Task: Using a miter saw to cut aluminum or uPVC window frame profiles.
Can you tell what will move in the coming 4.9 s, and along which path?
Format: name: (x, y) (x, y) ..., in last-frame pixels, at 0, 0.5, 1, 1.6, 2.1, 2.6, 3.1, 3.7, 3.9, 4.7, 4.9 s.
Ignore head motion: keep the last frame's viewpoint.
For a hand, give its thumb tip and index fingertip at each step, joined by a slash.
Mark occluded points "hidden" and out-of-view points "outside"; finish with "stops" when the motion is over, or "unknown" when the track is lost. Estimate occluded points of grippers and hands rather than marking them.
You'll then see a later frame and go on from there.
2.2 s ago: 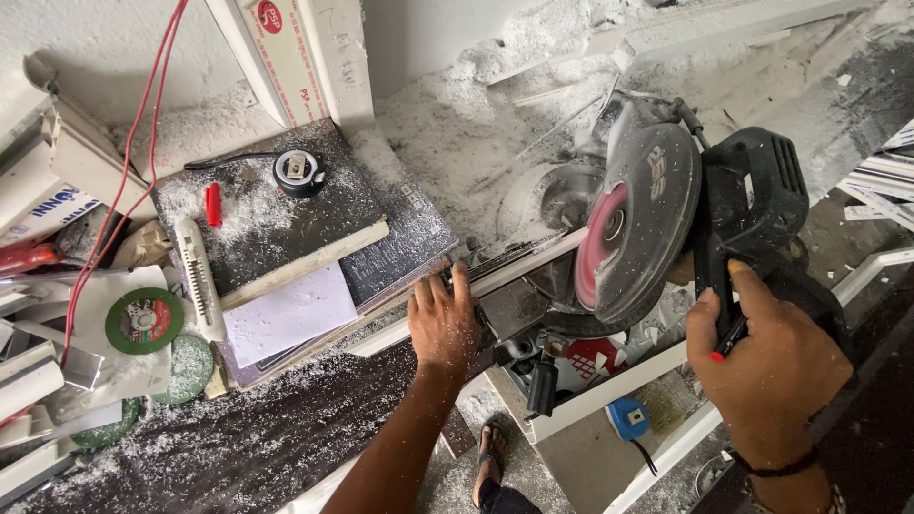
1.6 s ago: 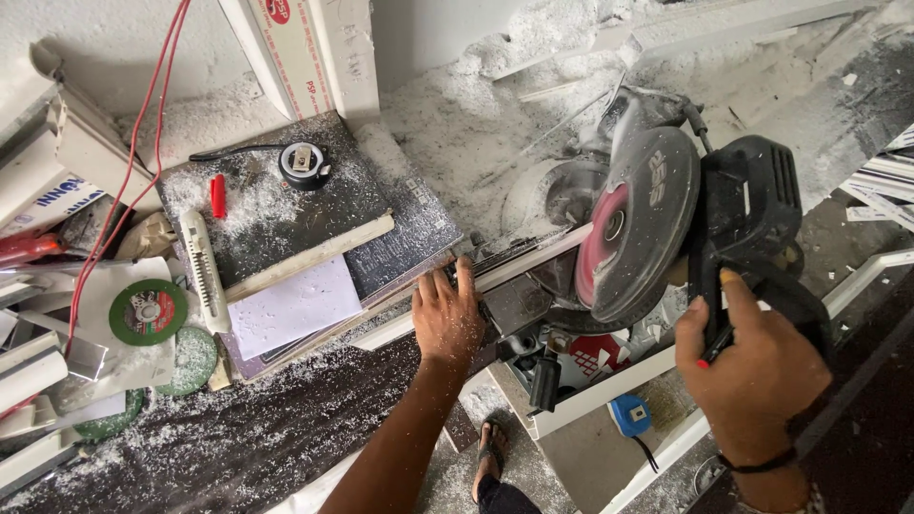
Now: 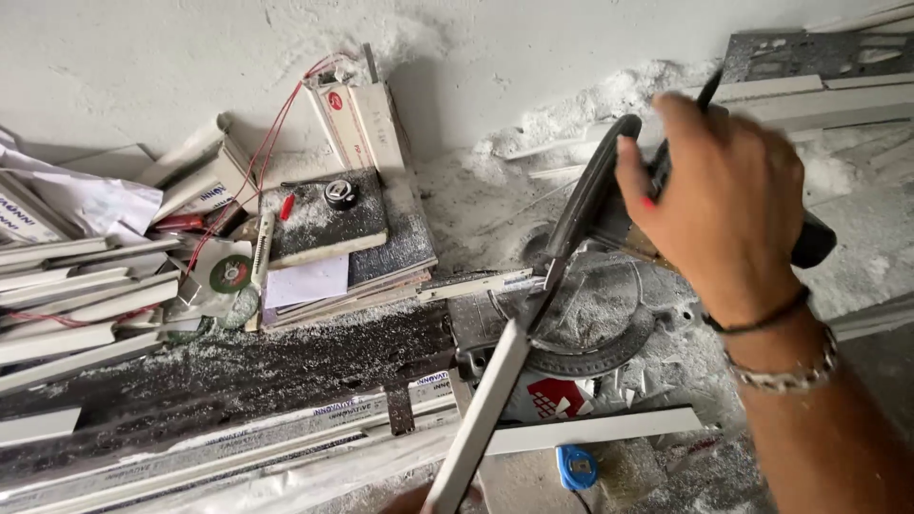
miter saw head with black handle: (664, 193) (613, 213) (613, 213) (605, 200) (589, 202) (591, 204) (586, 203) stops
black pen with red end: (681, 138) (498, 407) (743, 418) (616, 188) (620, 187) (625, 189) (637, 193) (629, 192) (632, 200) stops
short white uPVC profile strip: hidden (387, 440) (415, 431) (490, 395) (483, 402) (478, 398) (467, 395) (493, 413) (487, 405) (510, 393) (514, 393)
right hand: (618, 143)/(656, 128) (441, 373)/(439, 361) (660, 394)/(685, 357) (589, 182)/(632, 185) (602, 178)/(634, 168) (607, 178)/(639, 171) (608, 178)/(639, 171) (605, 176)/(635, 168) (603, 182)/(636, 173) (602, 186)/(638, 185) (611, 179)/(648, 182)

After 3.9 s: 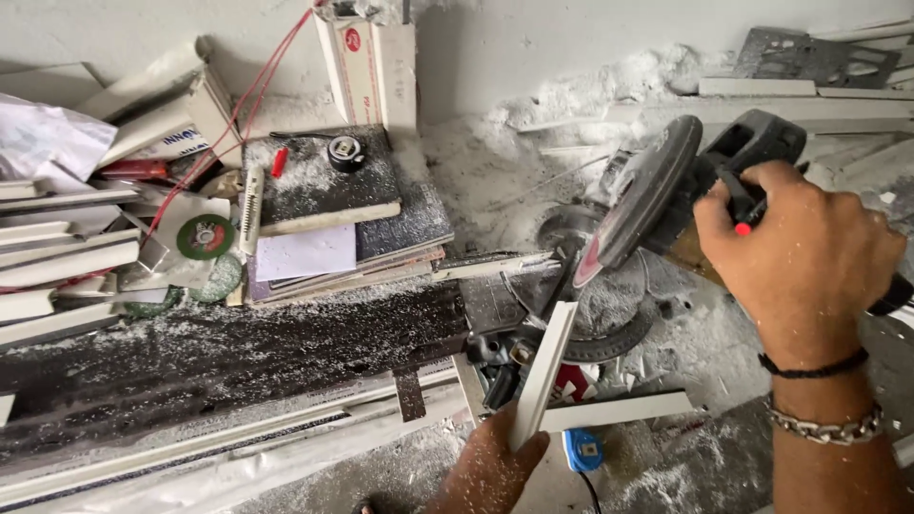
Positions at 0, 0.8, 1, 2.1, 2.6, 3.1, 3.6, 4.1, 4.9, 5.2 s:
miter saw head with black handle: (700, 200) (705, 207) (710, 205) (800, 231) (800, 231) (690, 202) (675, 203) (676, 207) (675, 210) (680, 213)
black pen with red end: (751, 213) (749, 219) (752, 213) hidden (621, 415) (720, 210) (732, 217) (730, 219) (724, 220) (723, 224)
short white uPVC profile strip: (531, 407) (560, 396) (563, 396) (401, 300) (366, 284) (492, 377) (500, 373) (499, 375) (504, 369) (510, 364)
left hand: (546, 437)/(528, 421) (580, 417)/(562, 405) (581, 418)/(559, 403) (409, 345)/(455, 291) (375, 340)/(353, 294) (479, 402)/(480, 380) (495, 386)/(498, 367) (501, 398)/(503, 361) (503, 396)/(510, 356) (509, 395)/(516, 352)
right hand: (722, 190)/(758, 184) (718, 193)/(757, 197) (730, 187)/(766, 195) (450, 419)/(462, 369) (604, 317)/(651, 274) (687, 192)/(721, 227) (700, 197)/(733, 194) stops

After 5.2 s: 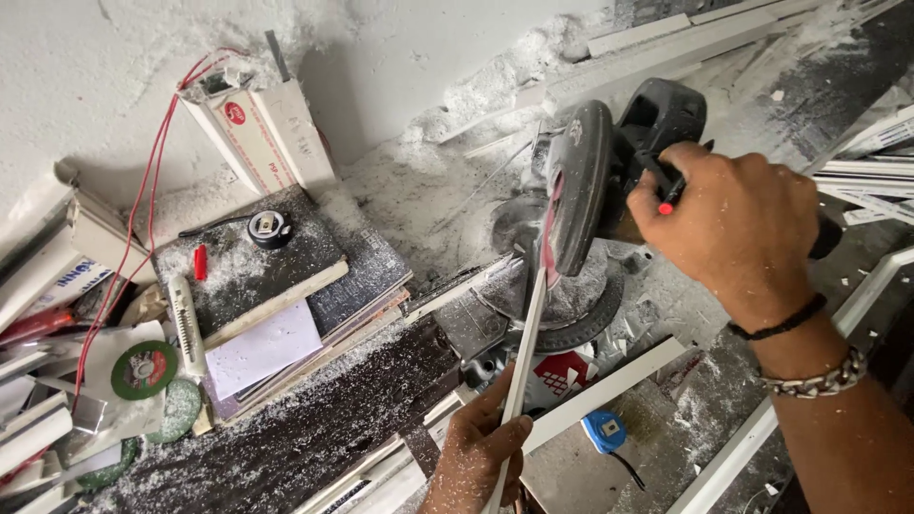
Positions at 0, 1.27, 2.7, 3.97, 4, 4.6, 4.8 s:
miter saw head with black handle: (624, 181) (643, 189) stops
black pen with red end: (676, 191) outside (638, 381) (710, 476) (720, 497) outside outside
short white uPVC profile strip: (516, 393) outside outside (555, 500) (571, 494) (820, 478) outside
short white uPVC profile strip with black seal: (600, 394) (600, 394) (594, 401) (677, 495) (696, 506) outside outside
left hand: (527, 428)/(517, 375) outside outside outside outside outside/(783, 495) outside/(847, 484)
right hand: (646, 171)/(670, 159) outside (626, 398)/(614, 371) (695, 480)/(680, 462) (709, 504)/(696, 484) outside outside

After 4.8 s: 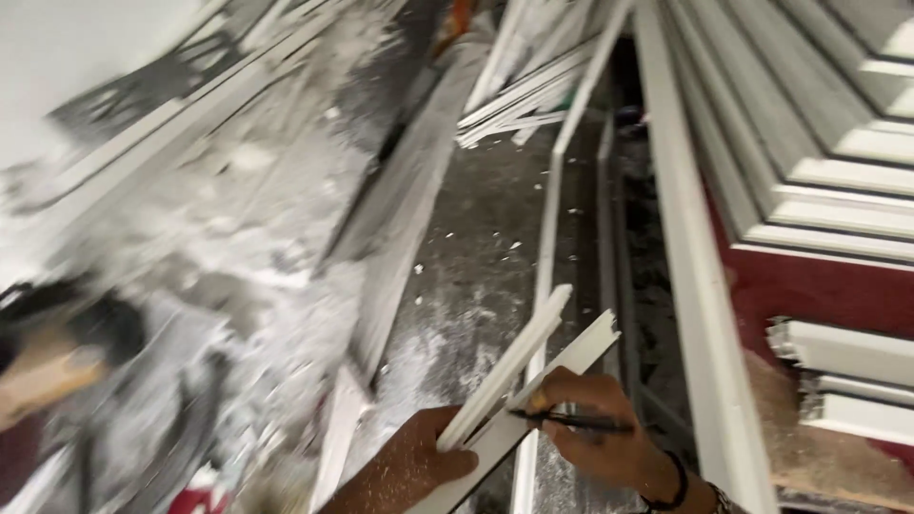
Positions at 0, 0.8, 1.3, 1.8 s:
black pen with red end: (571, 420) (536, 315) (615, 339) hidden
short white uPVC profile strip: (493, 383) (480, 270) (656, 325) outside
short white uPVC profile strip with black seal: (521, 414) (509, 282) (690, 350) outside
left hand: (476, 460)/(473, 431) (436, 327)/(462, 321) unknown
right hand: (545, 419)/(539, 397) (509, 317)/(504, 310) (585, 319)/(581, 313) unknown

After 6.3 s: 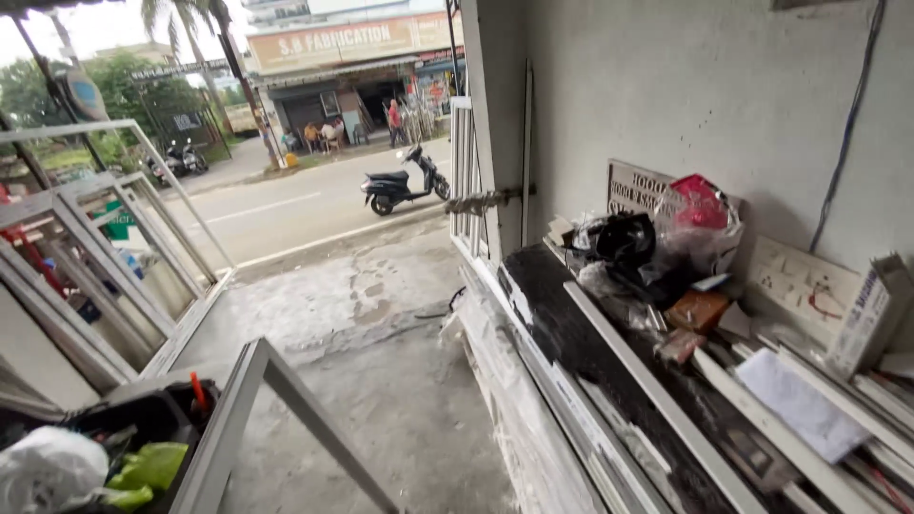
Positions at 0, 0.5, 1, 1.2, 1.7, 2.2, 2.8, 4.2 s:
long white uPVC profile strip: (668, 403) outside outside outside outside outside outside outside

